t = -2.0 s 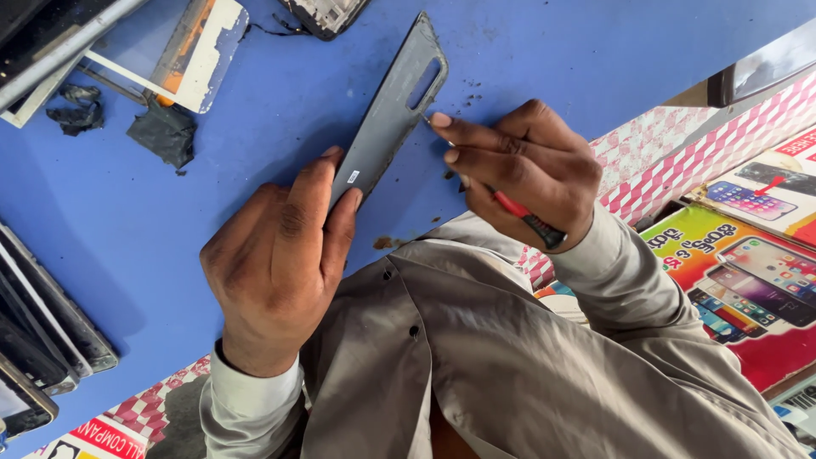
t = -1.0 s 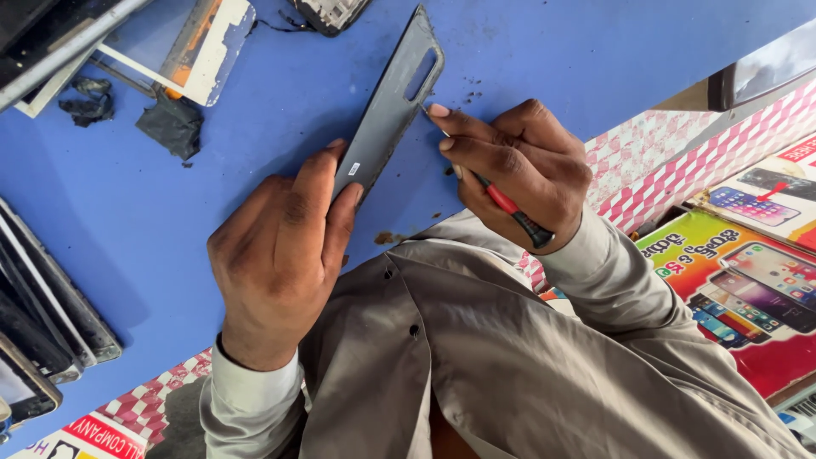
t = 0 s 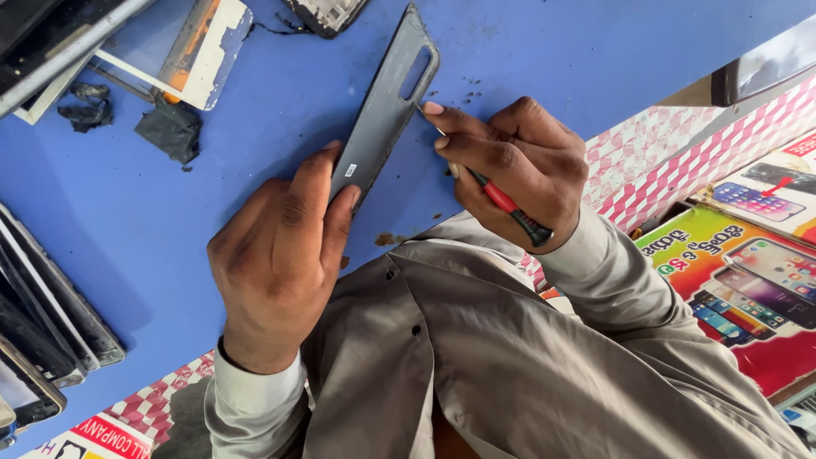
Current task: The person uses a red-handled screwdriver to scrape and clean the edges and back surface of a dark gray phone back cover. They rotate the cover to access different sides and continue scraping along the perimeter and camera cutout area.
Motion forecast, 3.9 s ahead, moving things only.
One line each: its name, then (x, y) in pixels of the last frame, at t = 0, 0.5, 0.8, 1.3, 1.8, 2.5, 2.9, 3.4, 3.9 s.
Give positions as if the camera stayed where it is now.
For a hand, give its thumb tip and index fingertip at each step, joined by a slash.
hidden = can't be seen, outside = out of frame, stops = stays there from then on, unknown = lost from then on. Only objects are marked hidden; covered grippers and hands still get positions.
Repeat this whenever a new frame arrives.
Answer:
dark gray phone back cover: (377, 117) (376, 121) (376, 120) (376, 124) (378, 129) (380, 136) (380, 139) (384, 136) (385, 133)
red-handled screwdriver: (492, 191) (488, 192) (488, 201) (480, 217) (476, 224) (481, 228) (476, 246) stops
left hand: (349, 185)/(324, 147) (348, 183)/(324, 149) (350, 182)/(325, 146) (349, 184)/(324, 149) (353, 184)/(325, 148) (358, 193)/(330, 159) stops
right hand: (465, 151)/(450, 140) (457, 157)/(446, 146) (449, 150)/(441, 154) (445, 175)/(434, 175) (445, 172)/(439, 185) (454, 180)/(436, 193) (437, 194)/(433, 218) (433, 202)/(429, 221) (443, 202)/(421, 215)

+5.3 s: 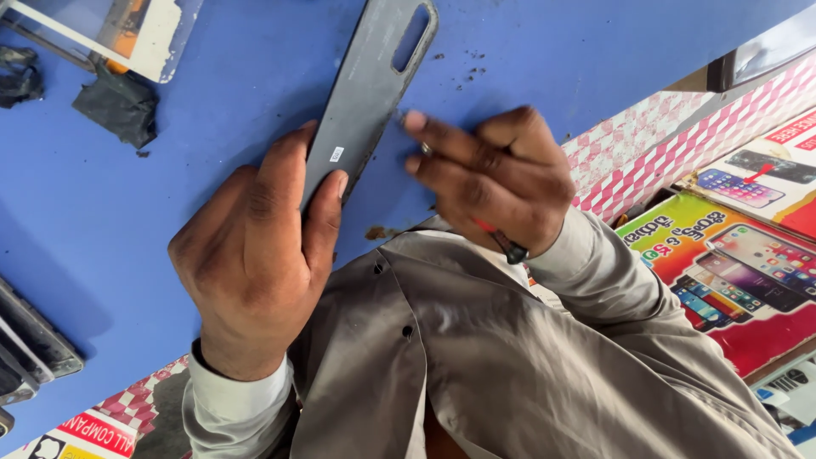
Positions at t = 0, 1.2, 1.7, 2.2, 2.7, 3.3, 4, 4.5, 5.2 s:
dark gray phone back cover: (363, 97) (367, 91) (369, 85) (371, 86) (372, 88) (393, 108) (440, 129) (447, 130) (406, 124)
red-handled screwdriver: (473, 212) (516, 157) (519, 146) (523, 147) (521, 161) (633, 153) (664, 191) (672, 192) (659, 226)
left hand: (338, 161)/(300, 124) (338, 156)/(301, 118) (340, 158)/(303, 111) (342, 155)/(305, 112) (342, 156)/(305, 117) (332, 186)/(324, 170) (383, 204)/(401, 163) (374, 201)/(380, 165) (352, 205)/(349, 190)
right hand: (436, 158)/(414, 167) (466, 122)/(461, 116) (467, 102)/(456, 100) (468, 101)/(459, 106) (467, 122)/(459, 115) (603, 151)/(614, 100) (631, 173)/(637, 127) (628, 162)/(646, 125) (615, 189)/(623, 163)

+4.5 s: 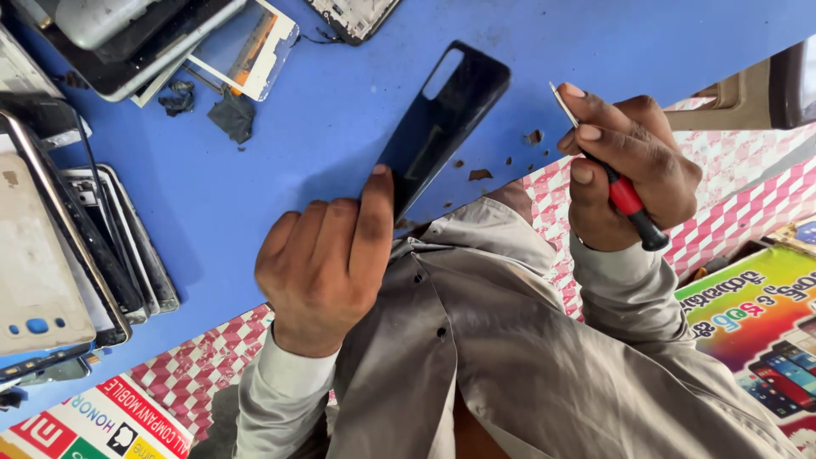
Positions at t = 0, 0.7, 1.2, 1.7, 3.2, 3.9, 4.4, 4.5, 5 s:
dark gray phone back cover: (427, 138) (394, 132) (330, 152) (458, 176) (492, 152) (524, 148) (452, 119) (438, 107) (432, 94)
red-handled screwdriver: (617, 185) (608, 215) (618, 223) (638, 258) (761, 298) (799, 242) (707, 216) (644, 206) (534, 168)
left hand: (371, 193)/(373, 162) (353, 195)/(349, 181) (325, 206)/(304, 205) (423, 235)/(419, 215) (469, 221)/(453, 243) (489, 219)/(489, 194) (426, 174)/(403, 150) (411, 162)/(385, 139) (400, 145)/(371, 113)
right hand: (573, 159)/(591, 130) (563, 182)/(573, 162) (568, 189)/(581, 165) (590, 218)/(605, 197) (750, 306)/(783, 259) (780, 259)/outside (712, 271)/(670, 169) (650, 260)/(583, 168) (486, 153)/(486, 143)

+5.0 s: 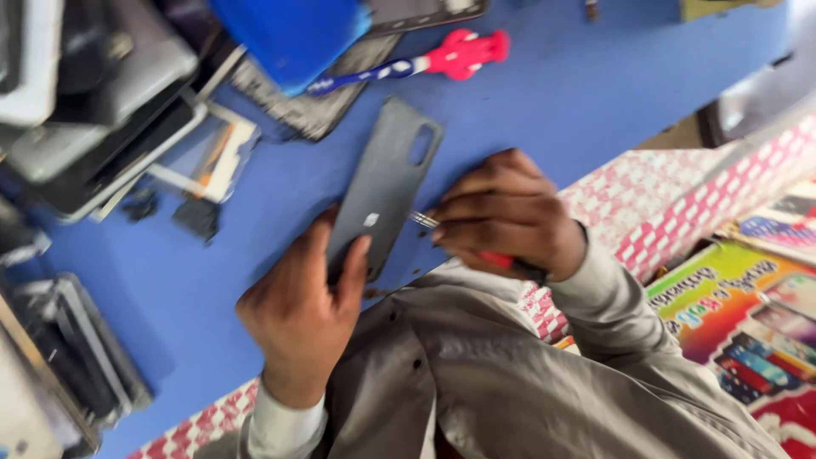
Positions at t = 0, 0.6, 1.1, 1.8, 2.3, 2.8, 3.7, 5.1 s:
dark gray phone back cover: (385, 187) (348, 192) (384, 193) (400, 189) (401, 187) (415, 204) stops
red-handled screwdriver: (487, 255) (505, 250) (506, 267) stops
left hand: (358, 237)/(327, 212) (333, 235)/(318, 208) (361, 243)/(334, 218) (380, 238)/(349, 216) (383, 238)/(348, 220) (392, 248)/(364, 229) (395, 254)/(377, 230) (393, 253)/(377, 231)
right hand: (442, 239)/(440, 236) (469, 242)/(458, 232) (464, 253)/(464, 245) (458, 225)/(461, 244) (466, 212)/(462, 236) (461, 223)/(463, 236) (448, 233)/(461, 244) (458, 219)/(455, 234)

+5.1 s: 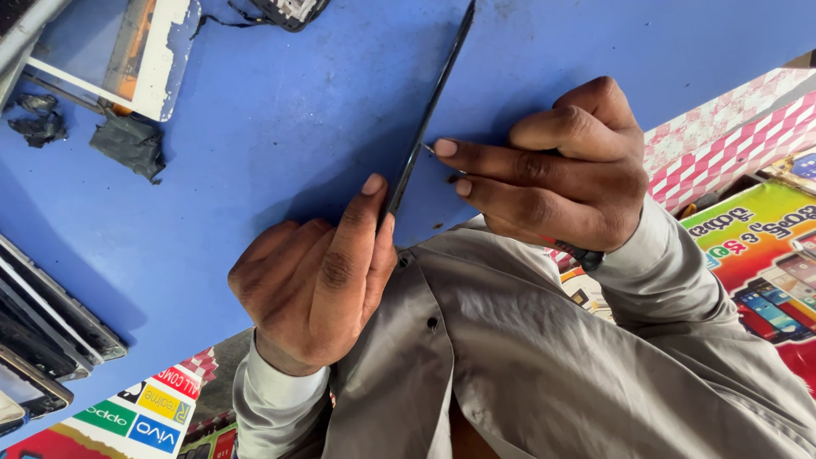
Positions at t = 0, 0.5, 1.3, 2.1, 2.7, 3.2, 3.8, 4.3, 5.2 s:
red-handled screwdriver: (539, 229) (540, 231) (535, 228) (536, 227) (532, 232) (531, 236) (525, 236) (519, 239) (515, 243)
right hand: (478, 158)/(472, 181) (470, 173)/(474, 186) (467, 172)/(469, 186) (465, 179)/(473, 188) (464, 184)/(471, 195) (461, 177)/(469, 194) (459, 179)/(461, 195) (469, 171)/(462, 200) (457, 181)/(464, 206)

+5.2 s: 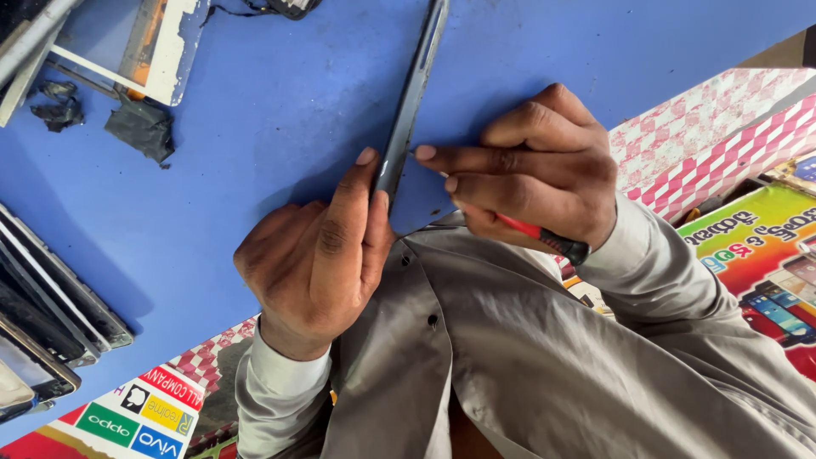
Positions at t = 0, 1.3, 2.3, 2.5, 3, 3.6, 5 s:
red-handled screwdriver: (510, 219) (509, 224) (510, 229) (509, 223) (510, 217) (515, 203) (502, 248)
right hand: (452, 161)/(459, 182) (463, 165)/(463, 188) (459, 173)/(461, 195) (464, 166)/(461, 189) (455, 159)/(462, 182) (464, 151)/(470, 166) (443, 203)/(453, 213)

